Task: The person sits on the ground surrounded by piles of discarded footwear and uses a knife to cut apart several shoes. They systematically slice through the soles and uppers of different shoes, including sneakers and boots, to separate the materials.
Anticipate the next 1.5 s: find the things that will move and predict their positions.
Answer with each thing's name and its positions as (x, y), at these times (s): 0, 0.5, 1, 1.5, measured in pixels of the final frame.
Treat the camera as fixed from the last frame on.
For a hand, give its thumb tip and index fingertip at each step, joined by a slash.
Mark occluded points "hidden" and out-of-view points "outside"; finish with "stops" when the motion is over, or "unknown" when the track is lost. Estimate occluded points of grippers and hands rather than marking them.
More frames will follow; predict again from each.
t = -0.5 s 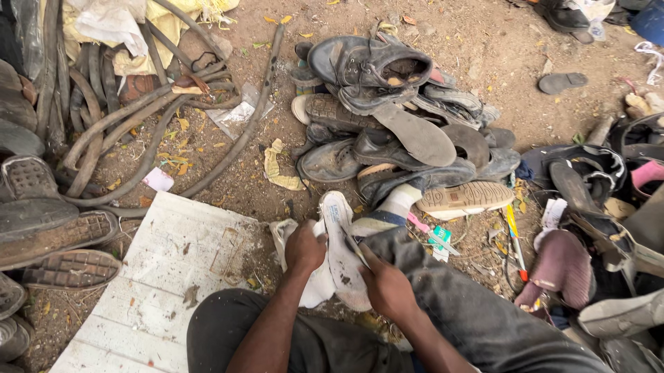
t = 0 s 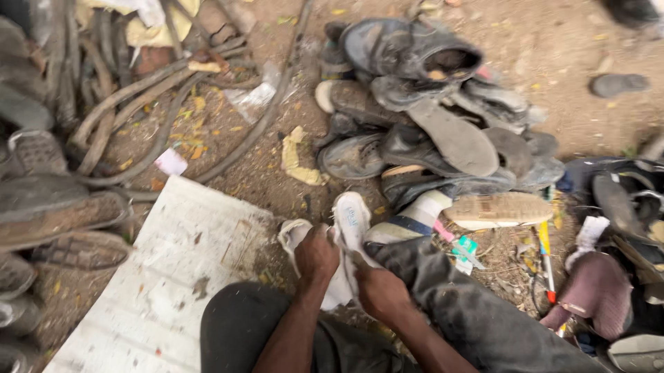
white shoe sole: (353, 245) (351, 238) (353, 253) (371, 268)
white fabric shoe upper: (314, 263) (312, 258) (301, 271) (309, 295)
knife: (348, 259) (340, 254) (362, 290) (387, 331)
left hand: (332, 230)/(324, 227) (327, 233)/(321, 231) (310, 249)/(305, 244) (323, 282)/(318, 276)
right hand: (354, 265)/(351, 248) (356, 280)/(353, 260) (361, 322)/(358, 303) (393, 358)/(385, 318)

